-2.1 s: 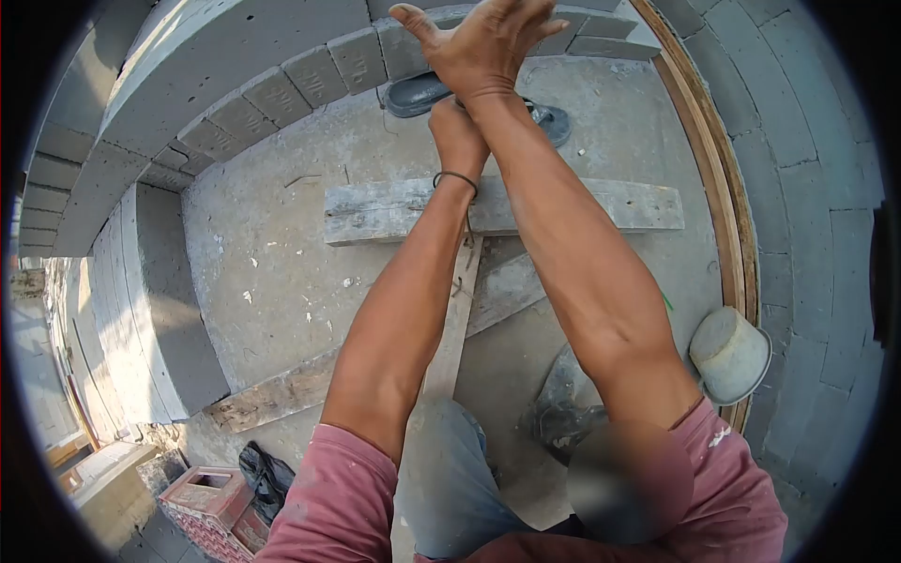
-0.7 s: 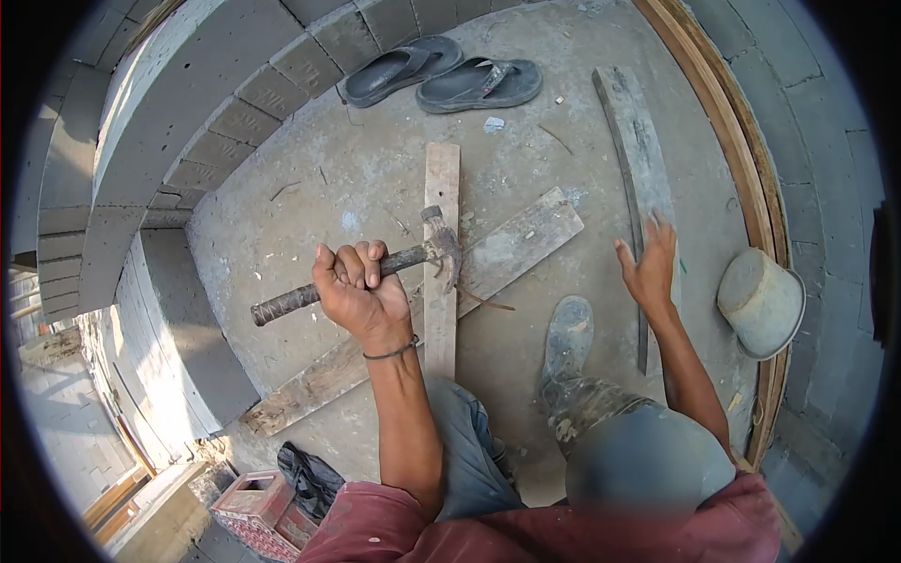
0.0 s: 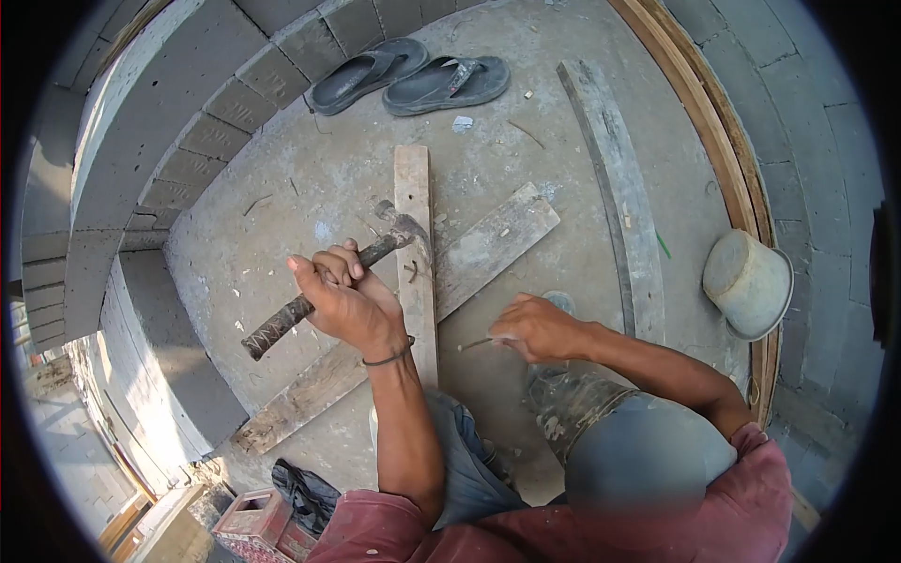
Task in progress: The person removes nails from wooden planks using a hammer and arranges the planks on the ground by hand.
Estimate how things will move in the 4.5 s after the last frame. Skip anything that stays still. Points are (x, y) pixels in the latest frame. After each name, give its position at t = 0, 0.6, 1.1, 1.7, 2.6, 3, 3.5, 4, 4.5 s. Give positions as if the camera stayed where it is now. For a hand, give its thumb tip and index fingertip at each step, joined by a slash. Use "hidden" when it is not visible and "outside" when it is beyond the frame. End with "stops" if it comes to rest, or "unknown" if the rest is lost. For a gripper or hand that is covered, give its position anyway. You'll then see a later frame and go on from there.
claw hammer: (352, 267) (384, 213) (386, 225) (396, 233) (427, 258) (422, 248) (394, 255) (402, 74) (423, 240)
short wide grey plank: (624, 204) (624, 204) (626, 205) (555, 145) (500, 161) (496, 152) (385, 150) (385, 150) (440, 155)
bent rusty nail: (476, 342) (587, 241) stops
left hand: (288, 257)/(329, 282) (389, 180)/(396, 207) (380, 190)/(394, 224) (383, 210)/(400, 239) (445, 260)/(444, 276) (433, 232)/(437, 252) (413, 240)/(420, 261) (452, 72)/(441, 87) (443, 187)/(450, 234)
right hand: (502, 337)/(503, 335) (532, 287)/(530, 266) (619, 226)/(658, 197) (576, 212)/(607, 149) (550, 189)/(522, 130) (541, 173)/(514, 114) (350, 340)/(382, 346) outside/(412, 21) (544, 141)/(543, 108)

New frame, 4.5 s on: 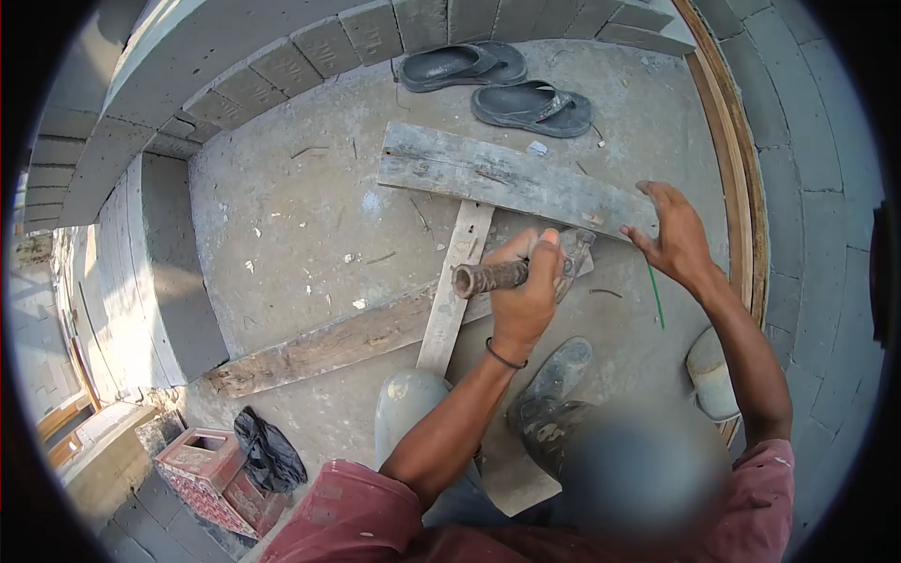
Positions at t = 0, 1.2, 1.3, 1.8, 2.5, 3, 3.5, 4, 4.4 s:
claw hammer: (521, 270) (442, 344) (433, 352) (396, 394) (438, 382) (528, 358) (509, 316) (503, 318) (510, 325)
short wide grey plank: (528, 183) (555, 187) (597, 225) (643, 296) stops
narrow pale wooden plank: (455, 289) (455, 289) (455, 289) (455, 289) (455, 289) (455, 289) (448, 312) (456, 317) (460, 311)
left hand: (555, 232)/(545, 273) (425, 309)/(427, 327) (427, 316)/(432, 336) (365, 361)/(374, 394) (420, 353)/(426, 365) (511, 402)/(520, 374) (449, 366)/(419, 336) (460, 370)/(426, 343) (465, 369)/(434, 347)
right hand: (627, 213)/(634, 183) (610, 278)/(640, 241) (616, 302)/(658, 276) (597, 297)/(609, 285) (495, 365)/(507, 365) (522, 329)/(506, 335) (515, 339)/(511, 327) (504, 335)/(508, 320) (513, 346)/(514, 337)

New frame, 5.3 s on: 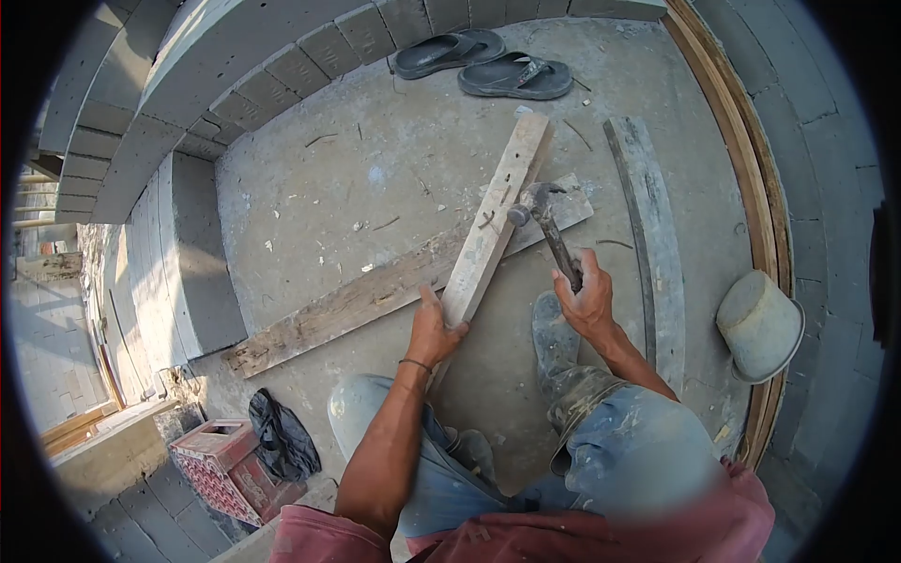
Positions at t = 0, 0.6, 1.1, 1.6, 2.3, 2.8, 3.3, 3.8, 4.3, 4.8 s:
claw hammer: (555, 242) (546, 260) (555, 244) (522, 291) (522, 285) (508, 322) (519, 225) (527, 288) (596, 225) (588, 253)
narrow pale wooden plank: (476, 267) (468, 276) (473, 274) (465, 275) (451, 246) (462, 242) (478, 250) (478, 249) (480, 247) (498, 252)
left hand: (465, 319)/(440, 285) (468, 317)/(446, 295) (470, 321)/(456, 294) (470, 317)/(455, 291) (472, 291)/(441, 271) (468, 300)/(443, 282) (474, 307)/(454, 284) (468, 307)/(449, 286) (479, 303)/(452, 282) (484, 311)/(463, 286)
right hand: (554, 265)/(566, 258) (545, 282)/(555, 284) (549, 270)/(559, 265) (529, 284)/(536, 274) (534, 284)/(542, 267) (521, 291)/(530, 269) (531, 259)/(539, 236) (538, 286)/(547, 268) (589, 247)/(592, 254) (590, 262)/(587, 258)

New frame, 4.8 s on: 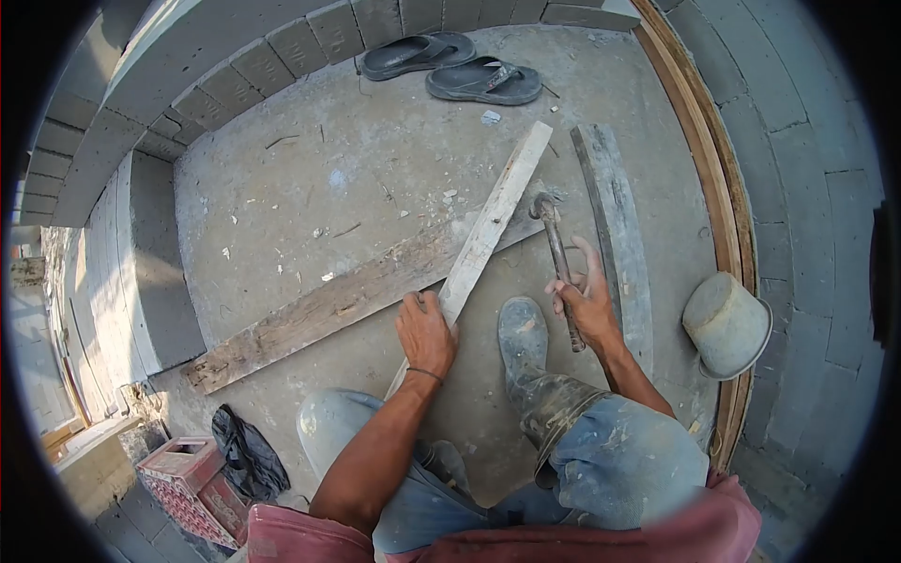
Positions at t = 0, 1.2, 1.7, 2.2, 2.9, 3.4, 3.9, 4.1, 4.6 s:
claw hammer: (559, 260) (545, 215) (542, 216) (516, 209) (553, 235) (557, 238) (562, 252) (564, 250) (568, 247)
narrow pale wooden plank: (470, 260) (467, 258) (466, 264) (471, 265) (476, 270) (476, 275) (486, 281) (479, 287) (491, 287)
left hand: (450, 321)/(428, 296) (457, 327)/(429, 300) (456, 328)/(430, 303) (457, 331)/(434, 302) (471, 318)/(439, 310) (473, 320)/(439, 305) (466, 312)/(444, 299) (466, 311)/(442, 300) (390, 307)/(383, 297)
right hand: (562, 269)/(558, 265) (550, 172)/(549, 197) (545, 183)/(544, 206) (477, 196)/(500, 211) (616, 177)/(610, 208) (617, 178)/(624, 210) (626, 205)/(626, 227) stops

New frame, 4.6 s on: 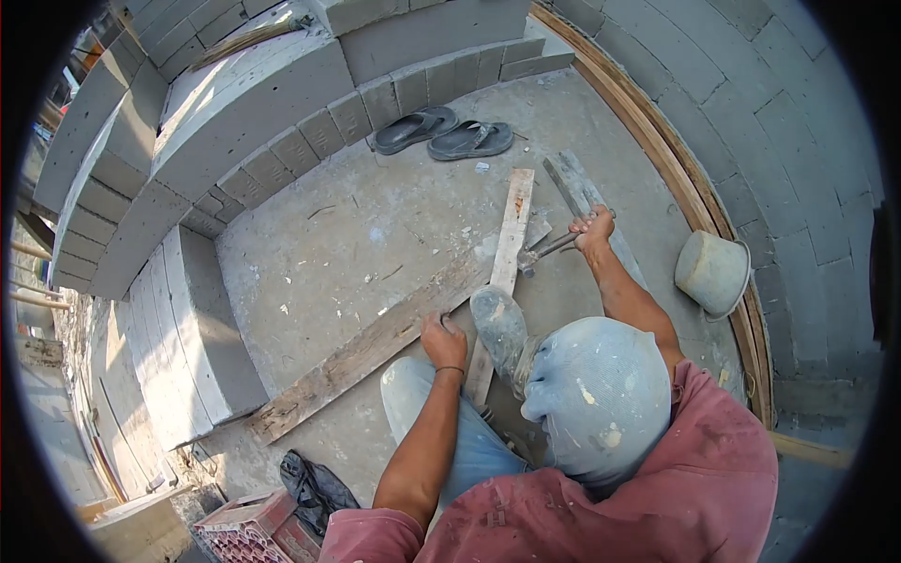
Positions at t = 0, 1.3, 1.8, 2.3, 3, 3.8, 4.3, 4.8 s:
claw hammer: (560, 241) (585, 224) (597, 292) (604, 320) (587, 293) (511, 210) (502, 218) (506, 187)
narrow pale wooden plank: (504, 274) (504, 274) (504, 274) (504, 274) (474, 296) (459, 305) (459, 304) (455, 318)
left hand: (444, 313)/(437, 308) (362, 317)/(338, 301) (359, 316)/(335, 304) (452, 343)/(442, 327) (469, 372)/(447, 357) (468, 358)/(441, 358) stops
right hand: (593, 199)/(594, 209) (579, 207)/(601, 232) (587, 289)/(596, 287) (625, 329)/(612, 324) (586, 297)/(584, 300) (511, 203)/(508, 212) (502, 212)/(508, 221) (510, 183)/(491, 181)

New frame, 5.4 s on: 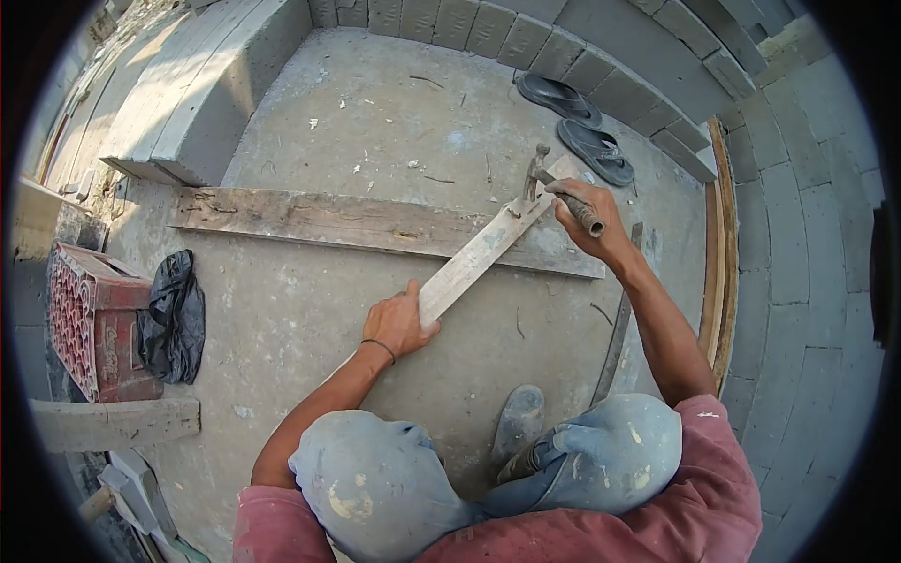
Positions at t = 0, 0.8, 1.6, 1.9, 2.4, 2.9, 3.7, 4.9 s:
claw hammer: (560, 194) (522, 211) (529, 223) (526, 213) (542, 212) (501, 249) (568, 194) (622, 166)
narrow pale wooden plank: (459, 273) (449, 283) (446, 287) (446, 288) (448, 286) (443, 289) (454, 287) (466, 270)
right hand: (555, 203)/(550, 191) (529, 230)/(514, 218) (544, 245)/(529, 231) (548, 230)/(536, 225) (565, 235)/(546, 225) (510, 289)/(515, 283) (568, 163)/(575, 192) (658, 157)/(661, 168)

